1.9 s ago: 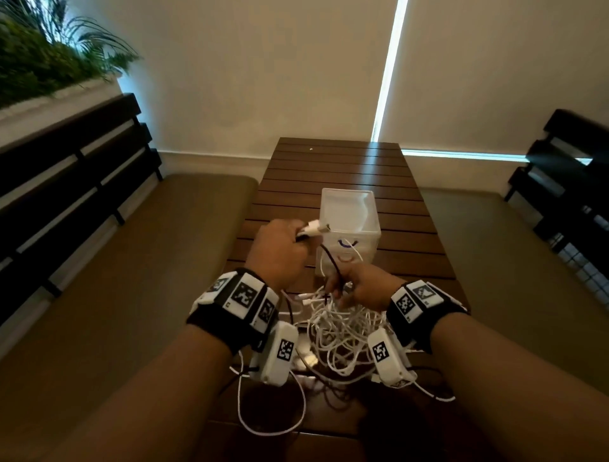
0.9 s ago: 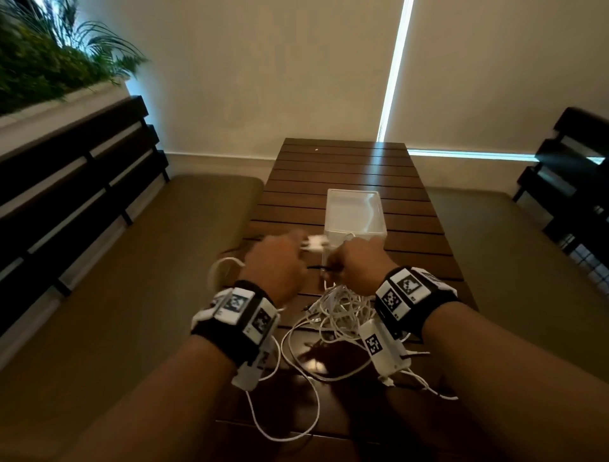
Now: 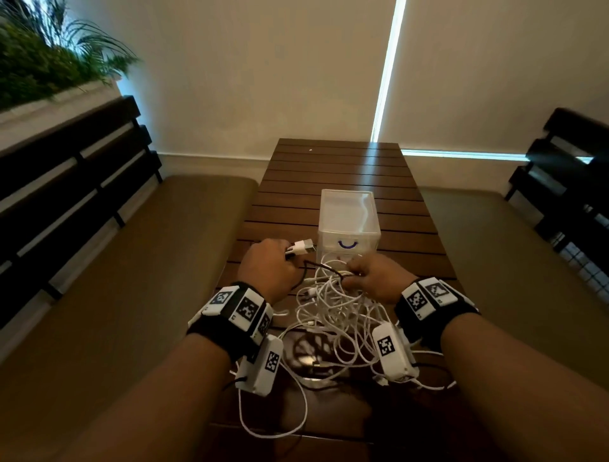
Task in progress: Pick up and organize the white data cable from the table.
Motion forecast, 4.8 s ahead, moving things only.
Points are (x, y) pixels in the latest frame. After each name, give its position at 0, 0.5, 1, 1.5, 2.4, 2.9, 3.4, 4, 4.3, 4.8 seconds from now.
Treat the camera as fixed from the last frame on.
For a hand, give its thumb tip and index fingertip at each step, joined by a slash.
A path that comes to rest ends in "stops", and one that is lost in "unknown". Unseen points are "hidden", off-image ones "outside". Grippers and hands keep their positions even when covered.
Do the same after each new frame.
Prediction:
bunch of USB cables with aligned plugs: (299, 249) (304, 233) (311, 233) (312, 239) (312, 273) (302, 260) (225, 186) (238, 264) (253, 272) (262, 272)
tangled pile of white cables: (335, 312) (336, 318) (332, 315) (332, 314) (343, 313) (336, 327) stops
left hand: (299, 253)/(295, 263) (309, 241)/(311, 249) (316, 240)/(317, 246) (307, 246)/(305, 248) (322, 280)/(310, 292) (325, 285)/(301, 277) (226, 185)/(223, 206) (234, 268)/(227, 282) (244, 279)/(240, 289) (262, 279)/(259, 291)
right hand: (340, 284)/(346, 289) (349, 281)/(352, 282) (328, 273)/(334, 267) (350, 274)/(344, 272) (343, 252)/(352, 253) (347, 233)/(346, 238) (320, 220)/(320, 225) (312, 291)/(310, 290) (297, 335)/(304, 331) (295, 321)/(301, 321)

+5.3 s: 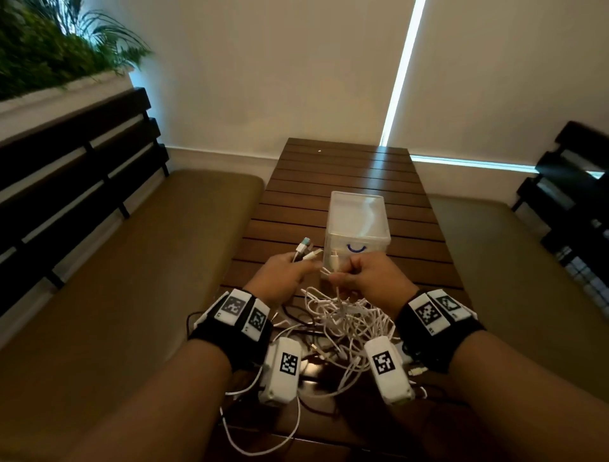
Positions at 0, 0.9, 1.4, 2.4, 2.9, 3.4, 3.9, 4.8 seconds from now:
bunch of USB cables with aligned plugs: (303, 251) (313, 244) (294, 213) (323, 230) (319, 233) (325, 237) (329, 207) (264, 244)
tangled pile of white cables: (344, 326) (346, 350) (341, 340) (347, 318) (348, 326) (352, 326) (348, 330) (337, 350)
left hand: (322, 263)/(317, 269) (320, 242)/(326, 269) (313, 213)/(311, 237) (313, 239)/(315, 248) (312, 240)/(308, 235) (318, 249)/(321, 252) (332, 218)/(343, 218) (263, 253)/(247, 268)
right hand: (329, 277)/(338, 281) (317, 299)/(323, 300) (315, 295)/(324, 298) (328, 257)/(323, 254) (333, 275)/(335, 278) (363, 280)/(344, 264) (348, 289)/(350, 289) (319, 309)/(312, 294)

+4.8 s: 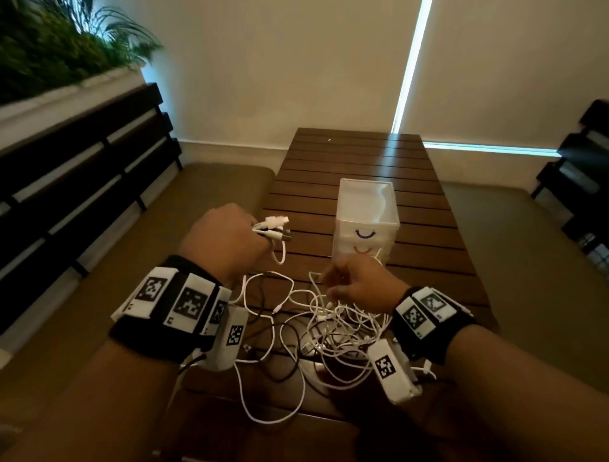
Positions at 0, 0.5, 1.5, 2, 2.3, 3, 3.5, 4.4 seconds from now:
bunch of USB cables with aligned plugs: (271, 228) (269, 308) (259, 289) (269, 368) (266, 300) (273, 252) (266, 263) (292, 224)
tangled pile of white cables: (344, 331) (364, 300) (351, 325) (364, 299) (360, 324) (368, 296) (367, 298) (362, 296)
left hand: (270, 237)/(255, 251) (262, 315)/(252, 312) (247, 301)/(242, 302) (252, 388)/(256, 365) (267, 307)/(260, 319) (286, 256)/(282, 273) (279, 266)/(273, 282) (306, 227)/(303, 246)
right hand: (326, 292)/(320, 277) (313, 345)/(311, 339) (341, 315)/(333, 316) (325, 326)/(320, 324) (336, 308)/(332, 309) (325, 312)/(318, 311) (324, 310)/(316, 308) (362, 232)/(363, 237)

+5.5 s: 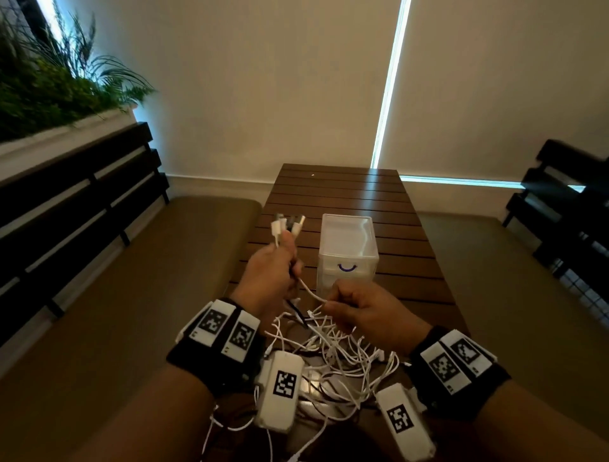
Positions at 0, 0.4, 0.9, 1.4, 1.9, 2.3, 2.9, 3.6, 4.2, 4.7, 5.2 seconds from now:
bunch of USB cables with aligned plugs: (286, 229) (203, 182) (322, 247) (293, 244) (298, 221) (314, 253) (241, 187) (233, 174) (244, 191) (237, 198) (266, 230)
tangled pile of white cables: (338, 354) (348, 348) (344, 342) (345, 361) (346, 368) (342, 365) (347, 360) (336, 363) (308, 379) stops
left hand: (290, 227)/(299, 259) (229, 169)/(243, 198) (342, 257)/(328, 274) (290, 251)/(289, 251) (307, 232)/(307, 246) (315, 265)/(316, 257) (254, 199)/(242, 202) (242, 175)/(236, 194) (263, 191)/(251, 229) (242, 202)/(230, 203) (266, 248)/(264, 255)
right hand: (324, 305)/(327, 314) (336, 297)/(341, 305) (331, 258)/(323, 262) (337, 293)/(344, 305) (330, 305)/(333, 311) (326, 285)/(322, 296) (357, 278)/(362, 286) (323, 293)/(324, 303) (227, 303)/(222, 299) (296, 280)/(300, 285) (278, 263)/(278, 253)

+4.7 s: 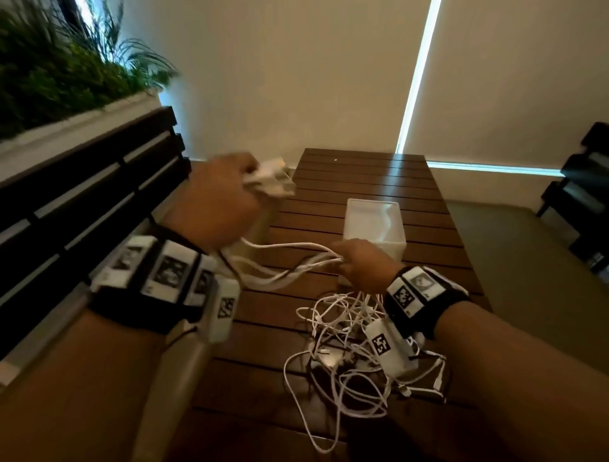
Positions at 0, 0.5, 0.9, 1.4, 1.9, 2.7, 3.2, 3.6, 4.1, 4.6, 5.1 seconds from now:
bunch of USB cables with aligned plugs: (268, 178) (296, 210) (142, 72) (181, 76) (203, 154) (243, 278) (324, 291) (248, 293) (319, 273) (337, 268) (335, 258)
tangled pile of white cables: (350, 348) (350, 348) (350, 348) (350, 348) (350, 348) (351, 339) (364, 344) (368, 341) (368, 341) (375, 341) (374, 357)
left hand: (275, 181)/(263, 182) (297, 229)/(295, 236) (191, 106)/(181, 116) (212, 114)/(204, 132) (214, 177)/(206, 184) (233, 294)/(225, 301) (325, 301)/(320, 315) (248, 305)/(238, 316) (335, 286)/(324, 301) (354, 274)/(353, 289) (350, 257)/(366, 285)
right hand: (324, 262)/(328, 268) (308, 244)/(308, 234) (343, 257)/(344, 261) (357, 151)/(348, 164) (316, 212)/(311, 216) (355, 343)/(364, 352) (389, 319)/(387, 316) (409, 333)/(410, 333) (409, 368)/(408, 367) (370, 278)/(365, 269) (349, 274)/(353, 289)

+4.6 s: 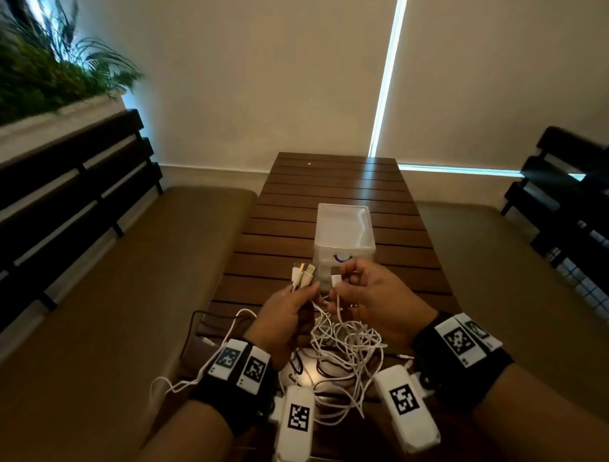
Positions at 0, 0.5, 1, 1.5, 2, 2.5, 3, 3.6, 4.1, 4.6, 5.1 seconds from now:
bunch of USB cables with aligned plugs: (302, 277) (299, 267) (286, 264) (277, 243) (315, 266) (310, 266) (306, 260) (303, 261) (209, 208) (258, 268) (265, 274)
tangled pile of white cables: (343, 351) (341, 368) (338, 370) (336, 341) (333, 334) (335, 337) (331, 328) (327, 352) (323, 342) stops
left hand: (319, 283)/(317, 299) (314, 266)/(332, 294) (302, 259)/(304, 292) (288, 246)/(281, 251) (331, 279)/(328, 293) (311, 277)/(314, 281) (306, 266)/(301, 273) (311, 270)/(301, 273) (219, 222)/(222, 237) (263, 282)/(271, 285) (274, 284)/(273, 295)
right hand: (336, 287)/(331, 277) (314, 283)/(319, 298) (312, 321)/(318, 319) (347, 293)/(354, 302) (325, 268)/(327, 273) (324, 280)/(321, 287) (320, 270)/(313, 272) (318, 269)/(315, 275) (332, 416)/(325, 413) (363, 348)/(348, 354) (352, 324)/(352, 325)

